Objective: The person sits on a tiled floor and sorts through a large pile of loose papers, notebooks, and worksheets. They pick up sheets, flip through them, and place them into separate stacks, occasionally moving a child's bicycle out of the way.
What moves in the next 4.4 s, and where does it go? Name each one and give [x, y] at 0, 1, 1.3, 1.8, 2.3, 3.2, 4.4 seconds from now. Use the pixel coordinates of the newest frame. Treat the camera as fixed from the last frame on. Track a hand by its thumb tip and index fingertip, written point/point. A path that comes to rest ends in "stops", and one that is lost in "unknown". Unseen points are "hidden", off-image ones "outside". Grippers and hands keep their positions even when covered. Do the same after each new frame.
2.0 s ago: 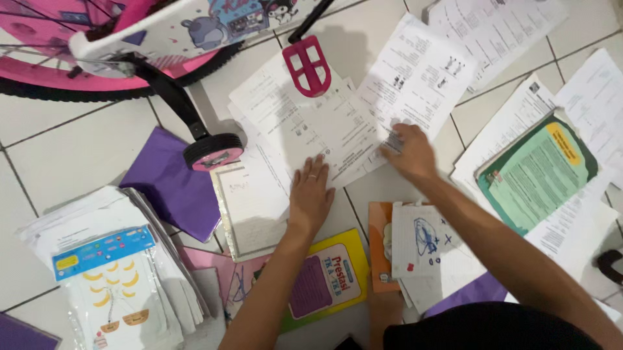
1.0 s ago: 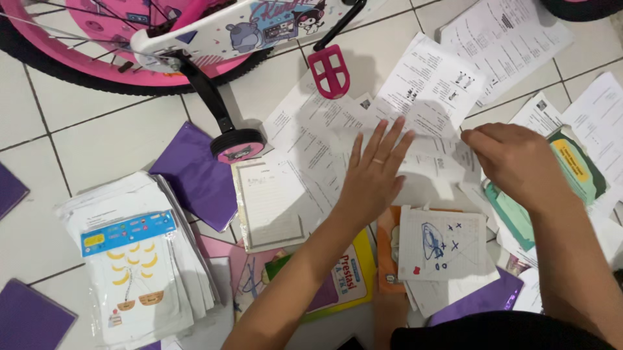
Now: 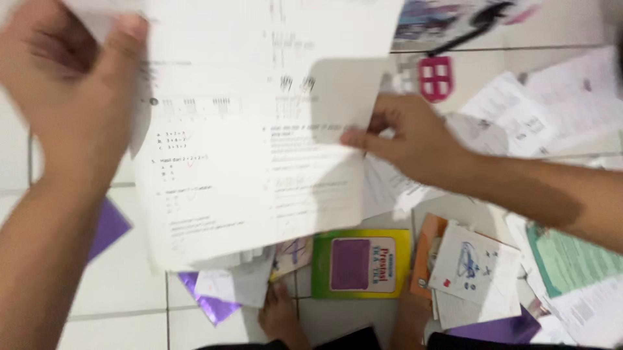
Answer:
math worksheet: [263, 122] [211, 199] [213, 192] [204, 190] stops
exam sheet with red scribbled grade: [395, 137] [395, 137] [395, 137] [395, 137] [395, 137] [404, 137] [217, 184]
white notebook with gray border: [328, 184] [328, 184] [328, 184] [326, 175] [345, 158] [336, 247] [325, 251]
left hand: [136, 32]/[131, 37] [177, 194]/[175, 195] [191, 193]/[176, 187] [228, 210]/[226, 197] [305, 264]/[305, 248] [310, 260]/[302, 264] [195, 191]/[222, 183]
right hand: [350, 141]/[350, 138] [247, 215]/[264, 188] [242, 215]/[263, 185] [296, 210]/[306, 180] [346, 192]/[344, 168] [383, 176]/[400, 154] [243, 191]/[243, 186]

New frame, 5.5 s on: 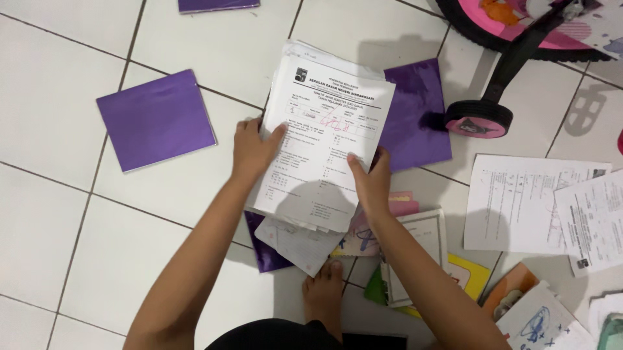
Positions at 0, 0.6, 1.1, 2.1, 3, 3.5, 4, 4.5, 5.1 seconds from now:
exam sheet with red scribbled grade: [323, 144] [316, 140] [342, 167] [412, 239] [376, 164] [368, 169] [369, 161] stops
thick stack of papers: [319, 141] [318, 138] [438, 161] [419, 207] [375, 164] [366, 165] [367, 160] stops
left hand: [285, 126]/[257, 117] [298, 127]/[286, 116] [384, 171]/[374, 115] [380, 174]/[381, 155] [352, 155]/[341, 147] [340, 153]/[331, 150] [345, 163]/[315, 136] [417, 116]/[403, 62] [522, 257]/[519, 247]
right hand: [350, 156]/[371, 147] [345, 140]/[359, 128] [464, 184]/[484, 170] [427, 186]/[433, 168] [396, 161]/[407, 158] [398, 157]/[417, 157] [401, 158]/[426, 141] [559, 267]/[548, 238] outside

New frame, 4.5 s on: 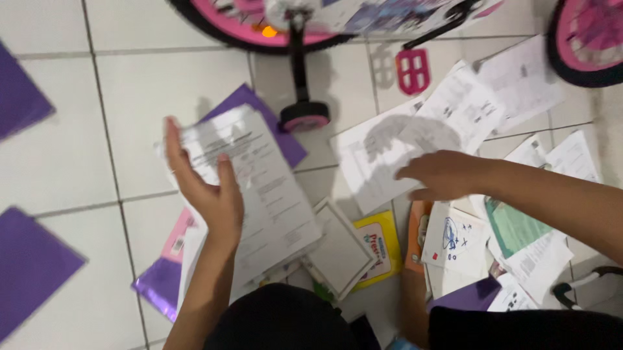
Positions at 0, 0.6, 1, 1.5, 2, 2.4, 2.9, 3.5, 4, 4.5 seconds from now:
exam sheet with pictures of children: [458, 115] [458, 115] [446, 121] [464, 118] [547, 96] [531, 87] [477, 111] [445, 97] [454, 23] [327, 110]
left hand: [226, 155]/[178, 123] [390, 206]/[389, 197] [437, 170]/[431, 164] [426, 187]/[419, 183] [465, 170]/[456, 151] [435, 124]/[431, 117] [431, 74]/[420, 73] [400, 88]/[388, 78] [431, 70]/[420, 52] [304, 155]/[304, 145]
right hand: [413, 199]/[401, 179] [497, 126]/[502, 113] [491, 111]/[500, 101] [521, 117]/[524, 116] [595, 141]/[603, 140] [529, 165]/[529, 152] [524, 150]/[514, 129] [500, 144]/[488, 135] [503, 123]/[489, 106] [419, 165]/[399, 152]

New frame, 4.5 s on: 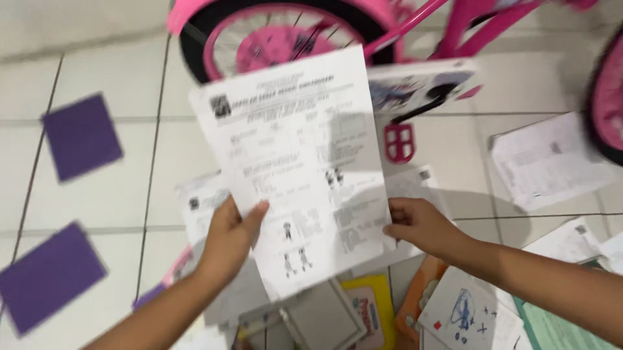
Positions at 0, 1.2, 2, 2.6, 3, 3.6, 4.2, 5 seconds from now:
exam sheet with pictures of children: [297, 170] [243, 157] [244, 157] [248, 158] [250, 157] [273, 176] [286, 179] [318, 164]
left hand: [262, 207]/[269, 198] [221, 211]/[227, 202] [226, 213]/[230, 205] [228, 213]/[233, 206] [227, 208]/[231, 198] [234, 218]/[241, 210] [239, 222]/[246, 213] [256, 225]/[262, 212]
right hand: [387, 231]/[372, 216] [366, 240]/[367, 223] [369, 228]/[374, 230] [366, 225]/[379, 237] [370, 236]/[375, 237] [373, 250]/[376, 255] [371, 272]/[360, 264] [383, 238]/[376, 237]

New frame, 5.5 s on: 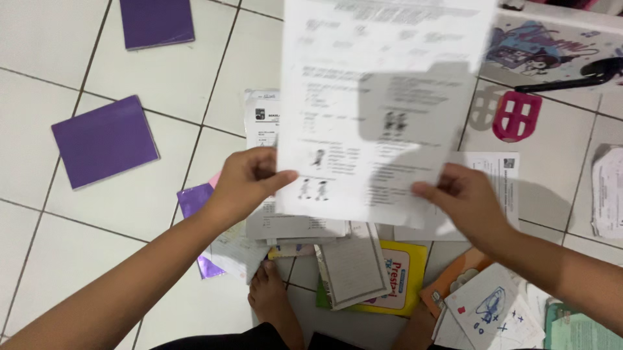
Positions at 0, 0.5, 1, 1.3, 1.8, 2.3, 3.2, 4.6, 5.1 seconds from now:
exam sheet with pictures of children: [375, 102] [298, 161] [295, 164] [297, 155] [297, 155] [297, 155] [297, 155] [297, 155] hidden
exam sheet with answer lines and red score: [472, 190] [472, 190] [472, 190] [472, 190] [450, 197] [454, 197] [580, 217] [516, 147] [349, 118]
left hand: [292, 177]/[289, 173] [258, 209]/[256, 210] [255, 208]/[243, 210] [271, 176]/[271, 162] [402, 190]/[408, 174] [434, 183]/[434, 155] [493, 199]/[483, 199] [521, 52]/[502, 55] outside
right hand: [418, 190]/[413, 184] [349, 200]/[351, 203] [352, 204]/[357, 209] [438, 197]/[437, 203] [529, 249]/[527, 251] [509, 236]/[514, 233] [578, 231]/[584, 218] [532, 237]/[538, 250] [442, 214]/[441, 230]

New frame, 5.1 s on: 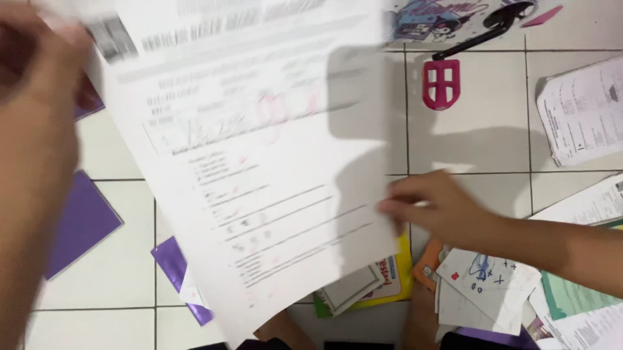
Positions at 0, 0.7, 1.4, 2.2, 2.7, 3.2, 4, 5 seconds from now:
exam sheet with answer lines and red score: [263, 146] [256, 186] [259, 188] [254, 202] [381, 220] [465, 202] [423, 157] [469, 148]
thick stack of papers: [252, 187] [252, 187] [257, 188] [252, 199] [377, 217] [466, 202] [424, 157] [466, 149]
creased printed worksheet packet: [582, 112] [582, 112] [582, 112] [582, 112] [582, 112] [582, 112] [583, 119] [528, 193]
left hand: [82, 56]/[97, 77] [188, 136]/[185, 141] [224, 179]/[213, 185] [221, 185]/[221, 176] [330, 212]/[334, 193] [438, 173]/[431, 164] [404, 135]/[389, 125] [552, 187]/[541, 156]
right hand: [386, 207]/[392, 221] [313, 211]/[317, 217] [300, 199]/[313, 188] [278, 214]/[290, 186] [417, 246]/[432, 196] [479, 225]/[493, 202] [564, 164]/[570, 156] [546, 175]/[544, 172]

